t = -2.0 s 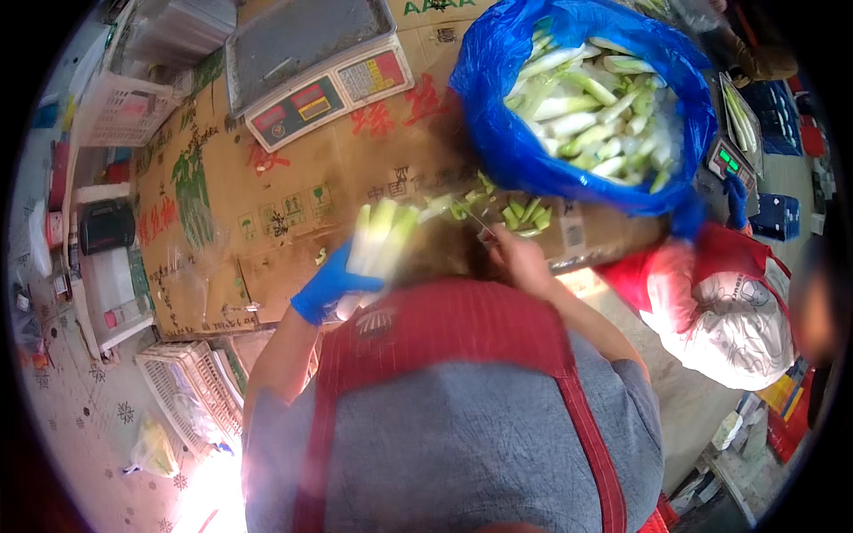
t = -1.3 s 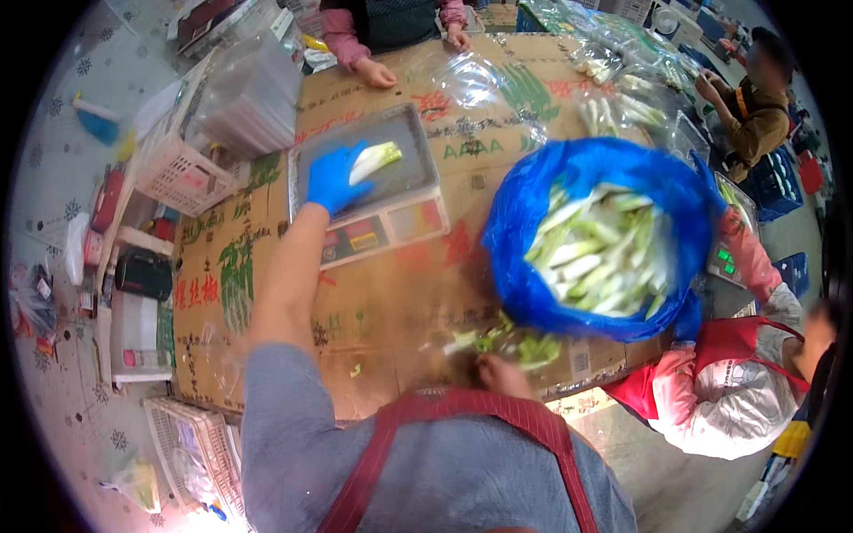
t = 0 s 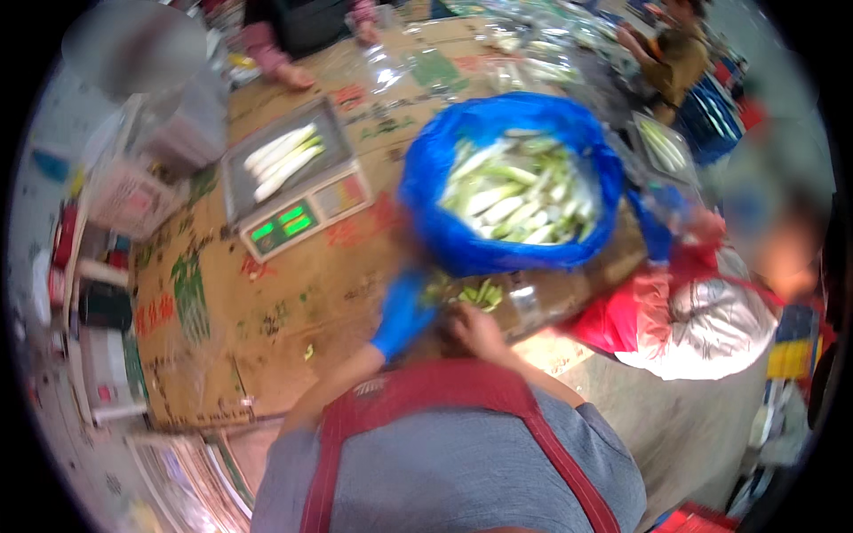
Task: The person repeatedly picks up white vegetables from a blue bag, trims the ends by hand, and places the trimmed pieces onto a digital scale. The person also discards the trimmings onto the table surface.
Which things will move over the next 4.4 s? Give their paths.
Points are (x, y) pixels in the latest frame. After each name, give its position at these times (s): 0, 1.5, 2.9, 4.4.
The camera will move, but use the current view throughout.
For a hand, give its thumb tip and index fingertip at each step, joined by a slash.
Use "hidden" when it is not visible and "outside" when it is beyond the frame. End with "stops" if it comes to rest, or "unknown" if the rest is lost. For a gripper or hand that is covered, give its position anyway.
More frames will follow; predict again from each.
bunch of white vegetable stalks: hidden hidden (377, 282) (380, 303)
left hand: (433, 309)/(423, 276) (369, 313)/(368, 293) (391, 315)/(390, 285) (383, 306)/(396, 296)
right hand: (454, 322)/(453, 308) (519, 248)/(500, 223) (390, 251)/(382, 226) (405, 332)/(395, 313)

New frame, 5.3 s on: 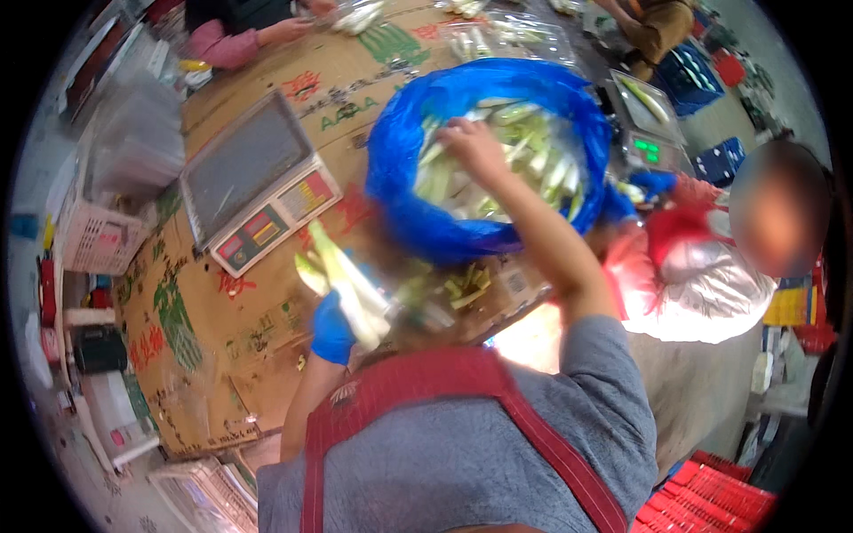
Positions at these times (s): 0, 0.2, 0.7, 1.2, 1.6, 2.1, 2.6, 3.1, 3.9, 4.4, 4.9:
bunch of white vegetable stalks: (349, 286) (347, 282) (367, 283) (350, 307) (286, 300) (329, 332) (335, 352) (240, 196) (233, 167) stops
small knife: (407, 310) (407, 310) (407, 310) (390, 298) (382, 292) (355, 311) hidden hidden (382, 319) (381, 332) (381, 332)
long white vegetable stalk: hidden (441, 125) (409, 230) hidden hidden hidden hidden hidden hidden hidden hidden
left hand: (331, 287)/(350, 260) (338, 286)/(349, 265) (357, 284)/(373, 268) (359, 310)/(359, 274) (267, 293)/(277, 266) (345, 340)/(326, 296) (353, 360)/(346, 321) (255, 212)/(240, 169) (204, 258)/(191, 249) (271, 302)/(259, 290) (296, 293)/(288, 277)
right hand: (451, 147)/(443, 136) (464, 130)/(459, 114) (420, 265)/(414, 236) (373, 313)/(362, 274) (425, 317)/(418, 291) (392, 326)/(388, 309) (423, 319)/(427, 312) (422, 312)/(428, 306) (410, 332)/(404, 312) (425, 319)/(412, 313) (514, 156)/(504, 150)

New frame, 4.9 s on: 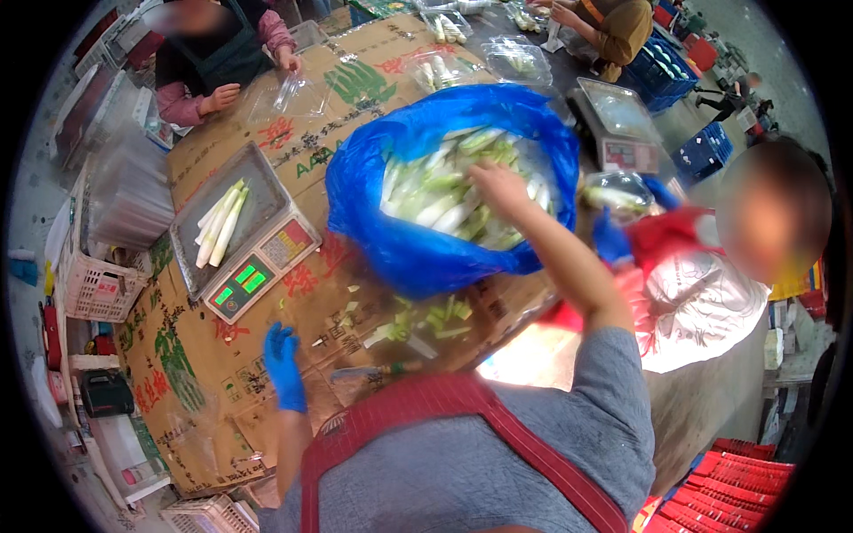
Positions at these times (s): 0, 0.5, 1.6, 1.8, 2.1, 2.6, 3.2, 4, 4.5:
short white vegetable stalk: hidden (257, 208) (198, 216) (198, 216) (198, 216) hidden hidden hidden hidden
left hand: (286, 338)/(277, 323) (314, 338)/(307, 325) (186, 282)/(176, 274) (282, 350)/(274, 334) (339, 366)/(333, 351) (358, 369)/(359, 354) (342, 374)/(341, 360) (358, 347)/(360, 333) (363, 350)/(367, 337)
right hand: (485, 185)/(475, 179) (276, 198)/(268, 194) (244, 164)/(242, 165) (284, 349)/(278, 345) (394, 352)/(388, 349) (479, 214)/(470, 202) (452, 197)/(437, 187) (370, 156)/(369, 155) (355, 153)/(358, 155)

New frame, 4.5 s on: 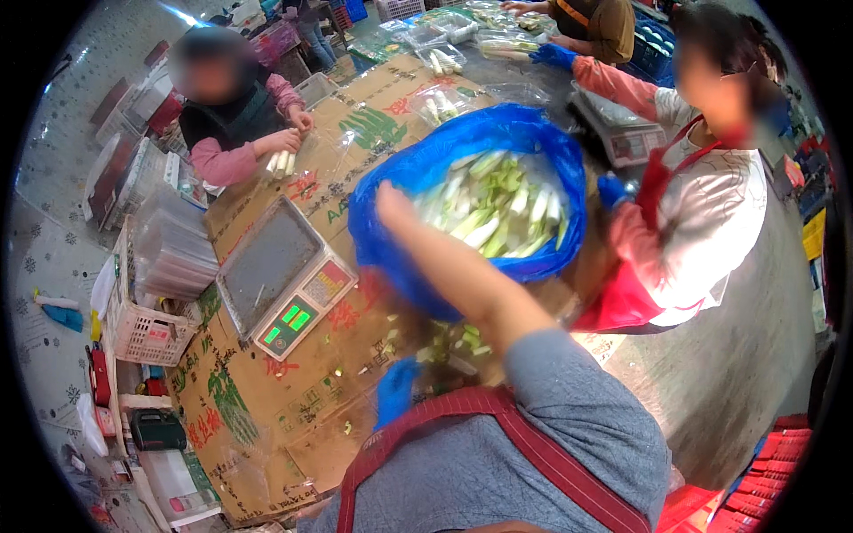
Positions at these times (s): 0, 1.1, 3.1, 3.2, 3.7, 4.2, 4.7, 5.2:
bunch of white vegetable stalks: hidden (342, 329) (355, 358) (357, 364) (347, 351) (322, 367) (312, 390) (331, 375)
thick white vegetable stalk: hidden hidden hidden hidden (415, 379) (403, 369) (373, 385) hidden
left hand: (408, 371)/(412, 359) (369, 333)/(352, 316) (372, 360)/(365, 345) (376, 363)/(368, 350) (347, 354)/(346, 336) (326, 371)/(320, 341) (294, 392)/(298, 367) (337, 375)/(344, 360)
right hand: (380, 193)/(383, 194) (342, 327)/(330, 283) (362, 360)/(350, 343) (364, 363)/(351, 341) (392, 352)/(393, 335) (427, 366)/(414, 353) (378, 373)/(359, 373) (351, 394)/(342, 356)

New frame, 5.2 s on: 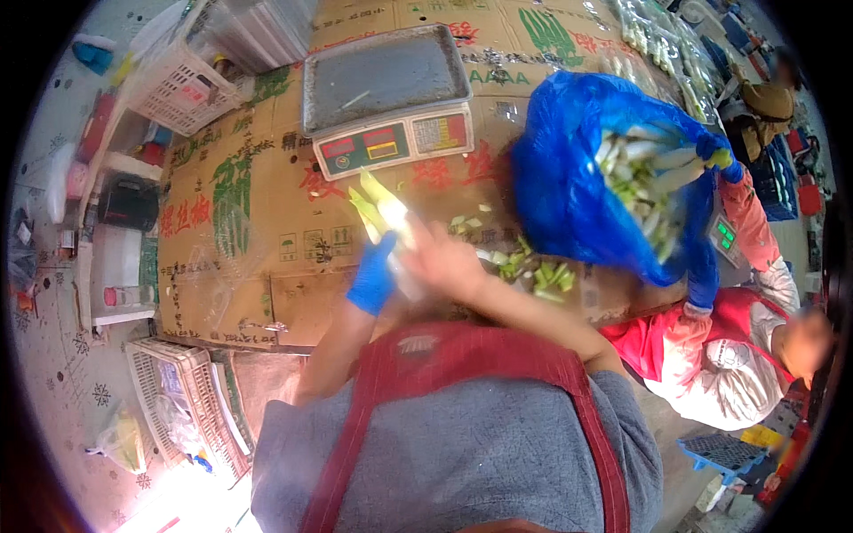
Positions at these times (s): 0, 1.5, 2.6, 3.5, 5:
bunch of white vegetable stalks: (388, 227) (421, 274) (383, 253) (375, 79) (375, 79)
small knife: hidden (442, 268) (481, 269) hidden hidden
thick white vegetable stalk: hidden (474, 225) (474, 225) (474, 225) (407, 82)
left hand: (389, 230)/(401, 218) (427, 293)/(421, 254) (395, 250)/(392, 218) (320, 81)/(300, 64) (372, 101)/(367, 80)
right hand: (403, 261)/(415, 214) (462, 290)/(466, 281) (491, 294)/(493, 289) (483, 303)/(480, 296) (437, 93)/(437, 88)

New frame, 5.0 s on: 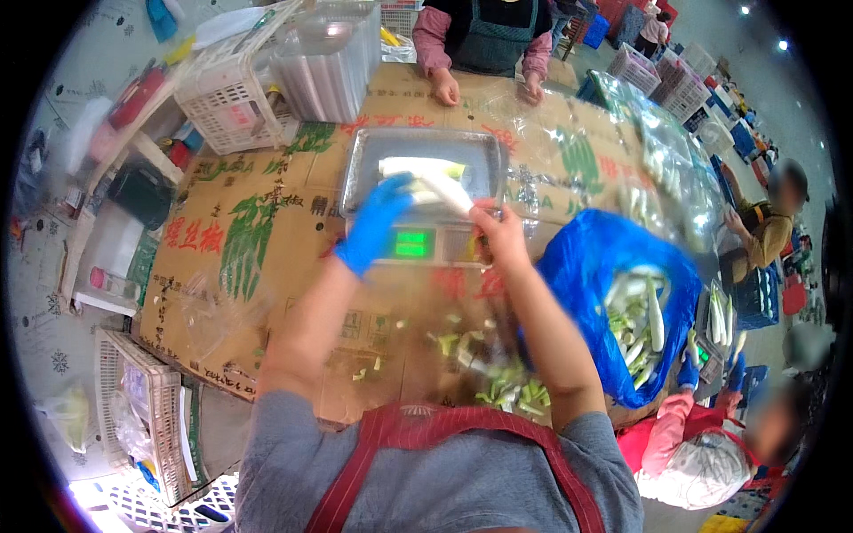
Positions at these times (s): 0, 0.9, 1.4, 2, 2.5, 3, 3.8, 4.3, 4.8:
bunch of white vegetable stalks: hidden hidden hidden hidden hidden hidden (508, 346) (556, 334) (490, 369)
small knife: hidden hidden (540, 353) (533, 389) (472, 376) (452, 405) hidden hidden hidden
thick white vegetable stalk: (446, 191) (418, 182) (411, 177) (411, 177) hidden hidden hidden hidden hidden
slender white vegetable stalk: hidden (312, 253) (470, 355) (464, 307) stops
left hand: (411, 202)/(409, 177) (309, 283)/(306, 272) (435, 367)/(435, 354) (395, 307)/(387, 282) (395, 348)/(394, 331) (448, 344)/(456, 325) (513, 336)/(522, 324) (579, 337)/(583, 303) (490, 335)/(501, 335)
right hand: (474, 213)/(474, 206) (451, 187)/(450, 176) (516, 375)/(514, 372) (514, 406)/(514, 398) (477, 400)/(479, 384) (636, 312)/(648, 300) (641, 253)/(650, 276) (646, 339)/(655, 297) (586, 318)/(585, 303)

